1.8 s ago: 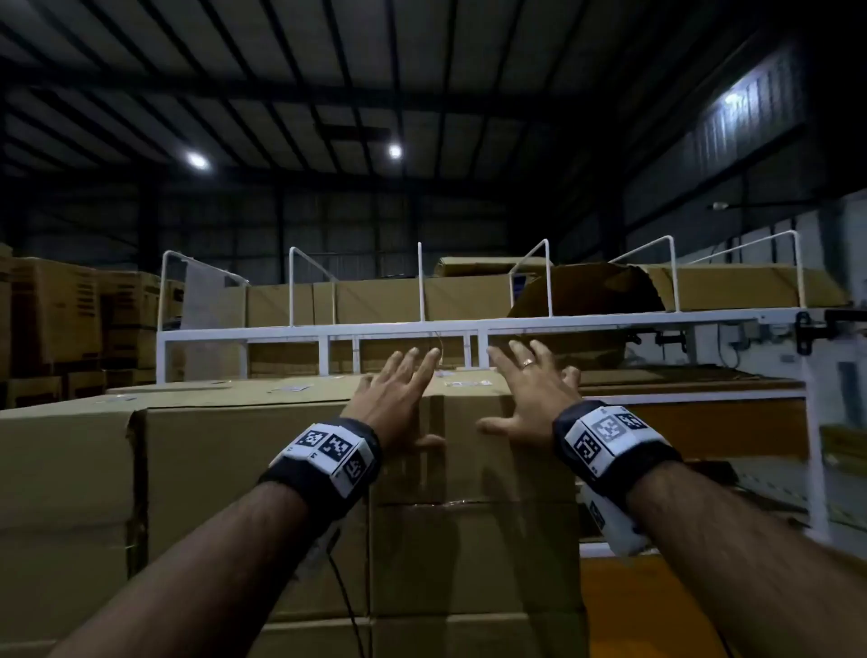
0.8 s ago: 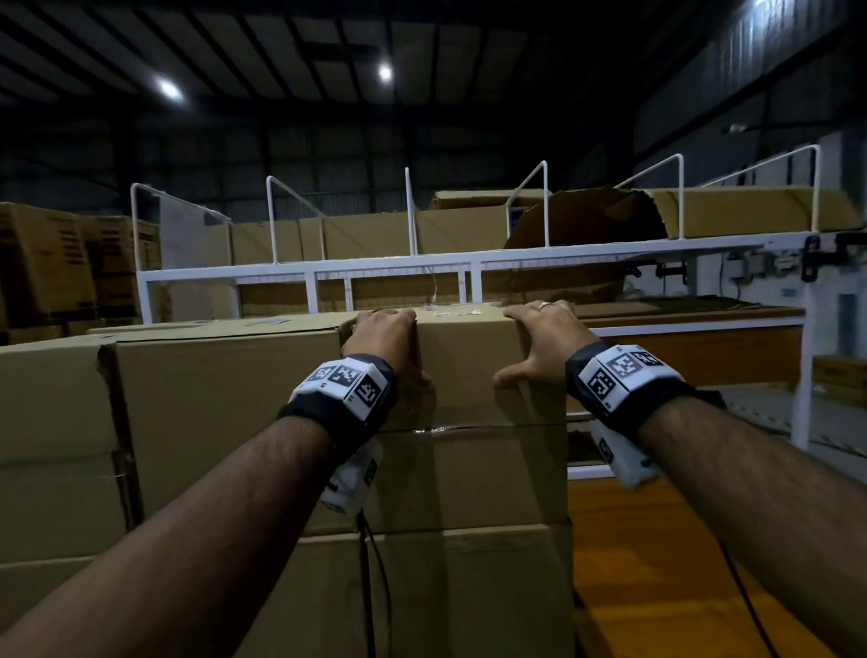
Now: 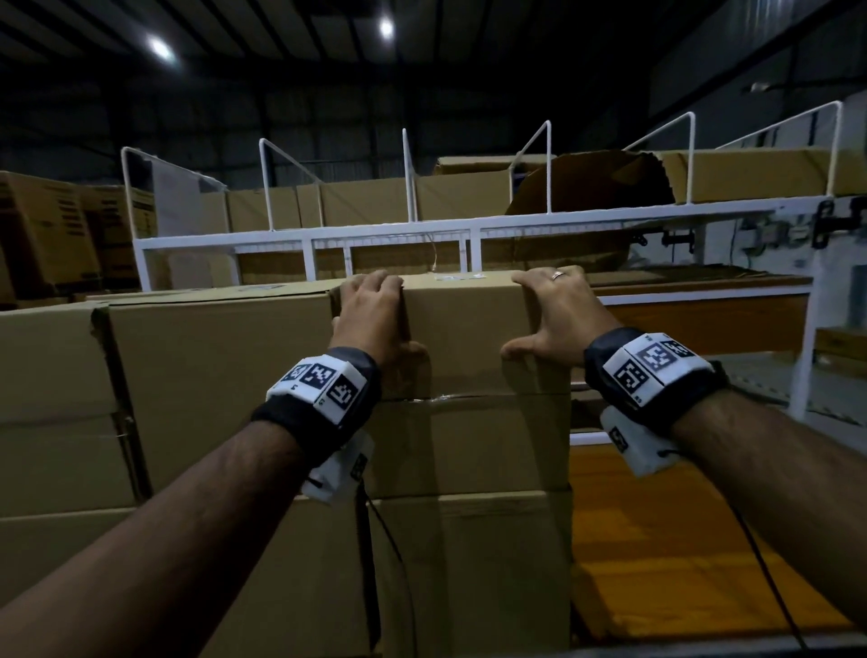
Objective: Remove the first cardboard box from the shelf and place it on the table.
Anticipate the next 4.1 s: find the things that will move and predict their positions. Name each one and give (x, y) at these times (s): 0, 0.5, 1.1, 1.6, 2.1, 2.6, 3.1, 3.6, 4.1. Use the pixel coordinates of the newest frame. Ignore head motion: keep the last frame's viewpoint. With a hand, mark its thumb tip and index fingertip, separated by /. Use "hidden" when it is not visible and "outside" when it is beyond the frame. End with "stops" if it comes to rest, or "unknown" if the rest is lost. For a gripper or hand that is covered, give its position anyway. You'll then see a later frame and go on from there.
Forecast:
small cardboard box: (461, 388) (459, 385) (458, 383) (461, 385) (461, 383) (493, 355) (624, 333) (729, 371) (708, 466)
white barcode label: (458, 277) (458, 277) (458, 277) (458, 277) (458, 277) (490, 245) (621, 214) (712, 260) (693, 369)
left hand: (424, 346)/(400, 279) (426, 346)/(400, 283) (426, 350)/(399, 280) (435, 363)/(414, 281) (435, 367)/(413, 282) (470, 336)/(448, 253) (605, 312)/(580, 229) (727, 351)/(698, 276) (722, 457)/(693, 388)
right hand: (499, 349)/(514, 275) (500, 348)/(515, 277) (504, 352)/(514, 277) (504, 367)/(513, 278) (499, 367)/(516, 279) (539, 333)/(561, 248) (686, 313)/(723, 211) (800, 350)/(824, 260) (789, 453)/(790, 381)

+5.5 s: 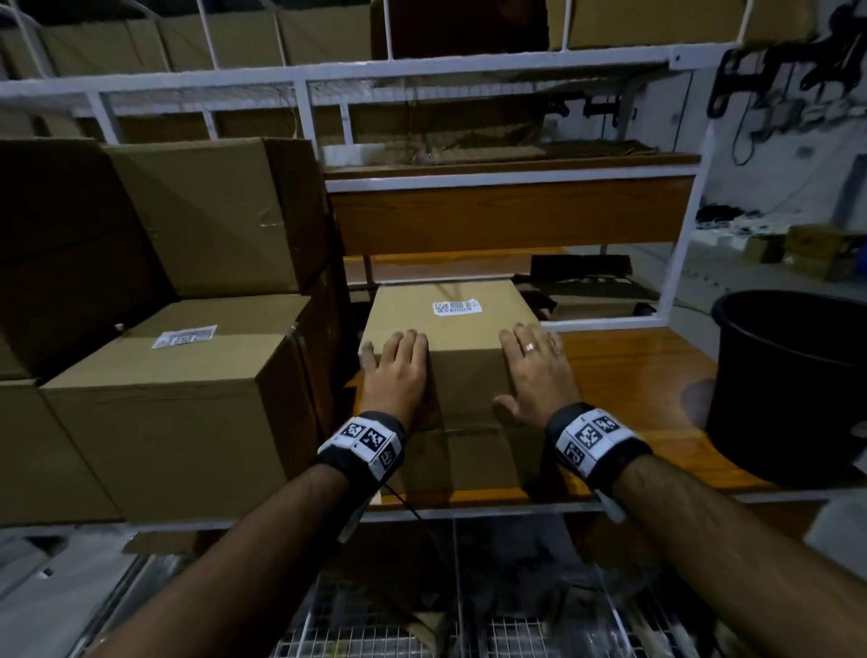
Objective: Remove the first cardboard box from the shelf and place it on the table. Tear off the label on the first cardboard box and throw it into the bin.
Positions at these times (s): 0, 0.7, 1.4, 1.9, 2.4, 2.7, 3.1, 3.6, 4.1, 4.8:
small cardboard box: (455, 387) (458, 368) stops
white barcode label: (457, 308) (457, 308) (457, 308) (457, 308) (457, 308) (457, 308) (457, 303) (455, 302) (458, 300) (489, 288)
left hand: (424, 380)/(421, 330) (446, 339)/(421, 334) (434, 334)/(421, 312) (452, 314)/(424, 297) (450, 316)/(428, 295) (449, 316)/(427, 296) (446, 320)/(427, 295) (445, 321)/(427, 297) (446, 321)/(430, 299) (447, 317)/(438, 301)
right hand: (495, 397)/(502, 330) (474, 332)/(495, 322) (482, 325)/(488, 315) (473, 303)/(474, 296) (468, 300)/(471, 301) (469, 297)/(472, 303) (461, 301)/(468, 299) (460, 304)/(458, 301) (465, 305)/(462, 300) (498, 298)/(493, 274)

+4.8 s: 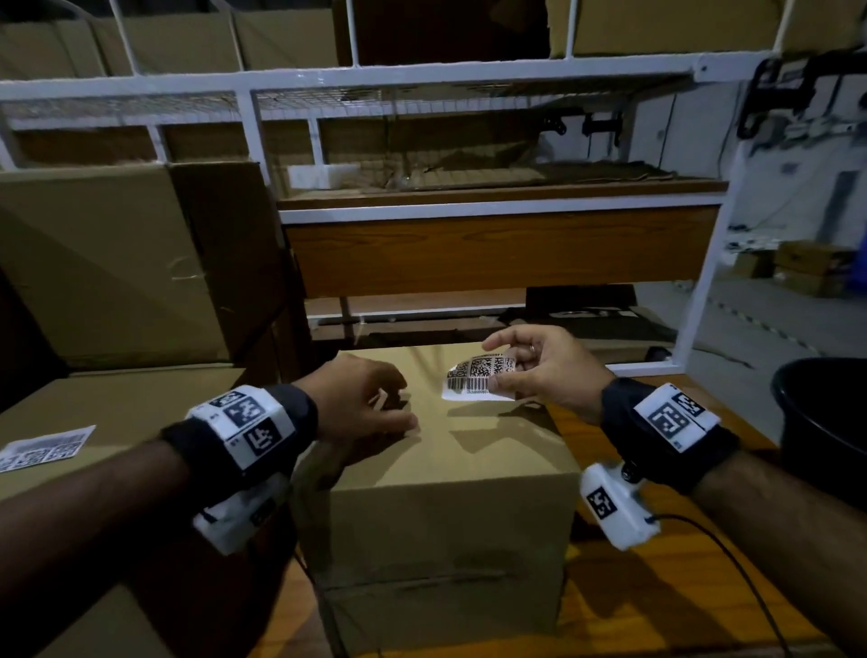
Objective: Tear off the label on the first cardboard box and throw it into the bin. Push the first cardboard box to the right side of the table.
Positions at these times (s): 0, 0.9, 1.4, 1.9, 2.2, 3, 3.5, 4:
white barcode label: (480, 379) (769, 379) outside outside outside hidden hidden hidden
left hand: (420, 417)/(409, 383) (732, 381)/(718, 387) outside outside outside (606, 368)/(592, 354) (419, 434)/(382, 419) (403, 439)/(375, 386)
right hand: (492, 387)/(484, 349) (772, 394)/(773, 351) outside outside outside (610, 332)/(607, 355) (424, 435)/(425, 402) (401, 430)/(389, 396)

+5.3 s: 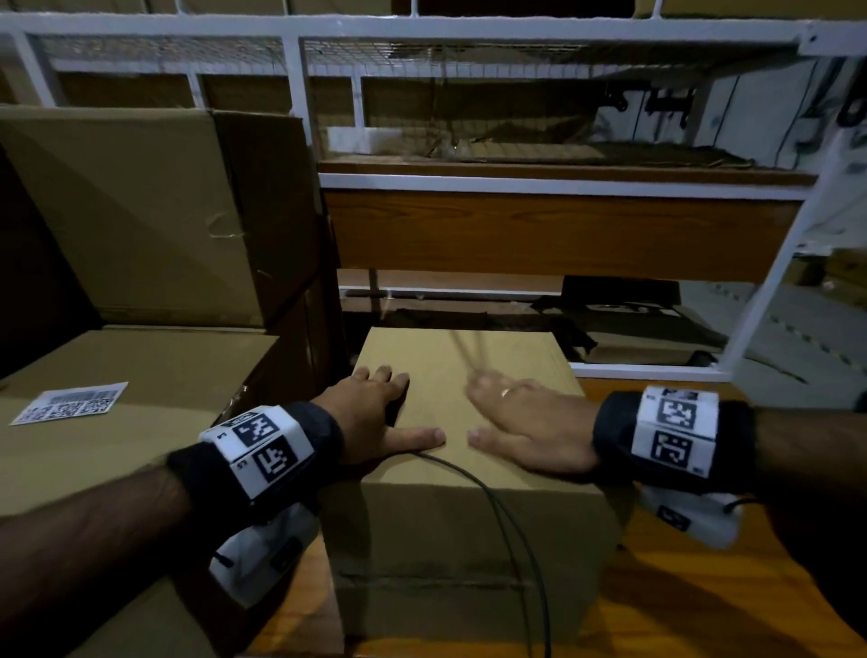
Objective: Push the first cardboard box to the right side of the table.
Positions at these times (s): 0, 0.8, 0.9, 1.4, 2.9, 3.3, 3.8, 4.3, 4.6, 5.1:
small cardboard box: (471, 488) (471, 488) (471, 488) (474, 481) (674, 416) (704, 394) (734, 378) (741, 369) stops
left hand: (443, 437)/(414, 369) (440, 457)/(417, 381) (429, 495)/(422, 391) (433, 449)/(418, 416) (640, 399)/(643, 357) (675, 376)/(684, 344) (704, 361)/(723, 330) (719, 356)/(734, 322) (715, 356)/(731, 321) (715, 360)/(726, 322)
right hand: (465, 433)/(462, 382) (487, 456)/(487, 398) (489, 480)/(486, 403) (491, 490)/(496, 398) (744, 441)/(728, 388) (740, 390)/(726, 345) (759, 389)/(746, 349) (779, 366)/(783, 326) (787, 370)/(778, 326) (787, 371)/(778, 329)

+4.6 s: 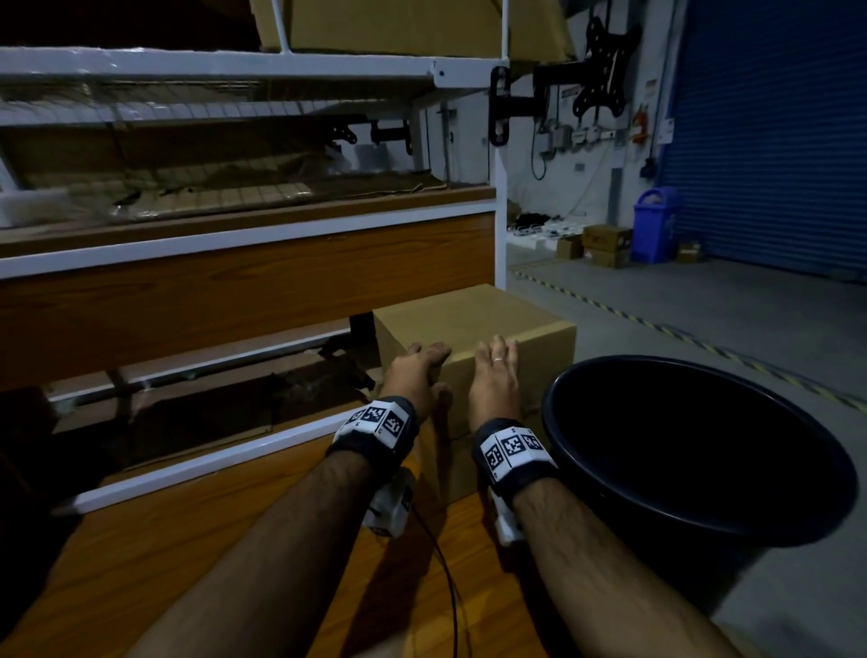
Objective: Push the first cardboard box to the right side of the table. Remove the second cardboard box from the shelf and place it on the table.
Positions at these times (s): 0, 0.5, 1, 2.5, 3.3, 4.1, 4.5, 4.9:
right hand: (497, 378)/(484, 336) (499, 378)/(486, 338) (500, 381)/(484, 339) outside unknown

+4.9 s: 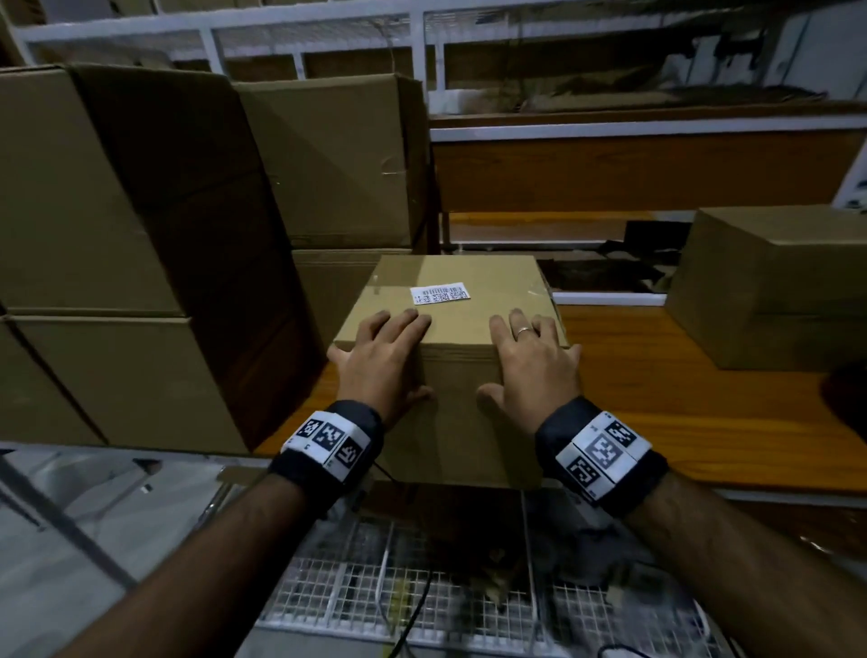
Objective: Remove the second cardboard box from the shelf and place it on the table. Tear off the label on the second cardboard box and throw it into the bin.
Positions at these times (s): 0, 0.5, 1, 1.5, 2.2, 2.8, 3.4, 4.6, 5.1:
small cardboard box: (454, 368) (516, 357) (550, 346) (568, 340) (581, 336) stops
white barcode label: (440, 293) (504, 282) (537, 275) (559, 270) (569, 269) stops
left hand: (429, 388)/(424, 311) (506, 366)/(504, 295) (543, 351)/(548, 286) (567, 344)/(574, 281) (586, 311)/(597, 284) (556, 279)/(545, 281) (576, 272)/(546, 268) (583, 270)/(540, 250) (579, 272)/(539, 250)
right hand: (479, 384)/(494, 314) (546, 370)/(563, 305) (584, 359)/(601, 297) (610, 353)/(623, 292) (642, 319)/(636, 292) (613, 269)/(612, 268) (586, 272)/(579, 258) (579, 267)/(580, 266) (571, 259)/(574, 261)

